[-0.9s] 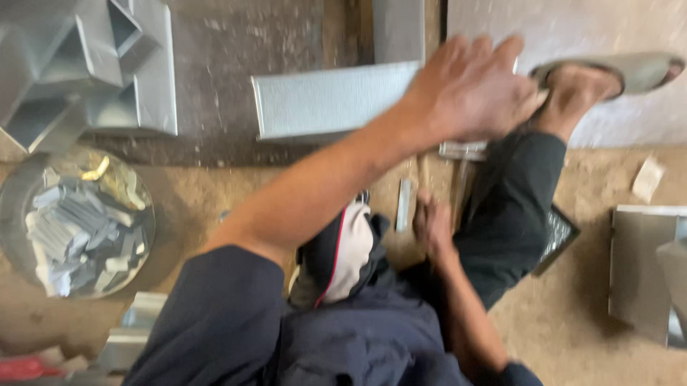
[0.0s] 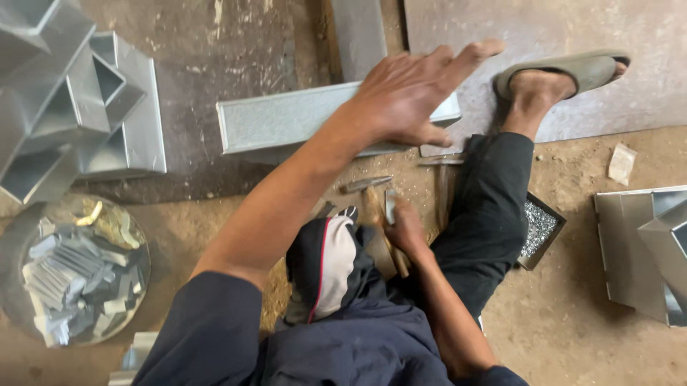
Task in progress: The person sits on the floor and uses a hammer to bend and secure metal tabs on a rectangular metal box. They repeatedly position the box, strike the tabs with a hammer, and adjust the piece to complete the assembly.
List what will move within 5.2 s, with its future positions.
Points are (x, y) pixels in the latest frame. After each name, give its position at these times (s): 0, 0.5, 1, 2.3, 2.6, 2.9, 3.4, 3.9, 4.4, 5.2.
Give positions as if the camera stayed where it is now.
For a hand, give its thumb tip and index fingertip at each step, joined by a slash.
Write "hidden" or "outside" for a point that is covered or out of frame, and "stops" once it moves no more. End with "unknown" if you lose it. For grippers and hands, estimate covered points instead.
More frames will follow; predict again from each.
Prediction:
rectangular galvanized metal box: (333, 120) (380, 120) (358, 113) (341, 113) (345, 111) (346, 104) (338, 108) (330, 126) (342, 132) (349, 120)
wooden-handled hammer: (375, 211) (370, 208) (370, 208) (370, 208) (370, 208) (370, 208) (370, 208) (370, 208) (374, 203) (505, 143)
small metal tab: hidden hidden (220, 243) (451, 105) (445, 108) (444, 120) (435, 119) (430, 124) hidden hidden
left hand: (446, 144)/(494, 48) (308, 164)/(295, 123) (215, 232)/(206, 223) (449, 107)/(452, 94) (451, 91)/(487, 66) (455, 99)/(489, 81) (447, 102)/(466, 82) (420, 142)/(441, 108) (427, 144)/(448, 119) (436, 134)/(446, 118)
right hand: (378, 206)/(390, 195) (421, 125)/(424, 100) (433, 125)/(427, 113) (425, 146)/(458, 92) (427, 140)/(458, 98) (434, 133)/(459, 110) (439, 134)/(453, 120) (434, 139)/(447, 124) (364, 211)/(369, 210) (504, 168)/(505, 207)

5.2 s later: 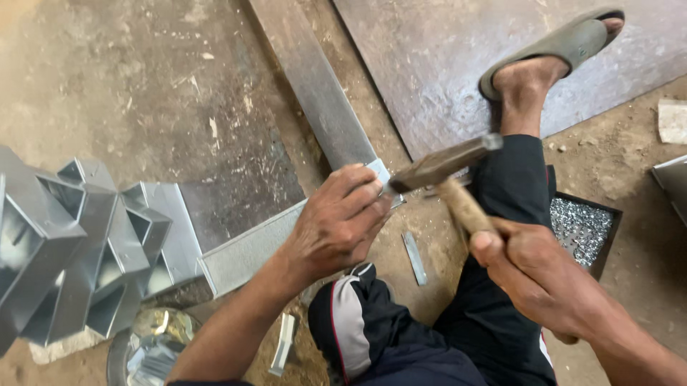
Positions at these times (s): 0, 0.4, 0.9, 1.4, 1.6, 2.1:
rectangular galvanized metal box: (298, 228) (298, 233) (295, 231) (290, 230) (286, 231) (308, 210)
wooden-handled hammer: (459, 202) (466, 197) (423, 249) (375, 264) stops
left hand: (385, 215)/(387, 200) (383, 216)/(386, 198) (376, 221)/(383, 200) (375, 221)/(376, 207) (377, 216)/(377, 204) (231, 328)/(151, 365)
right hand: (469, 228)/(490, 264) (476, 221)/(497, 259) (416, 268)/(424, 279) (410, 201)/(413, 185) (389, 188)/(402, 208) (411, 163)/(417, 184)

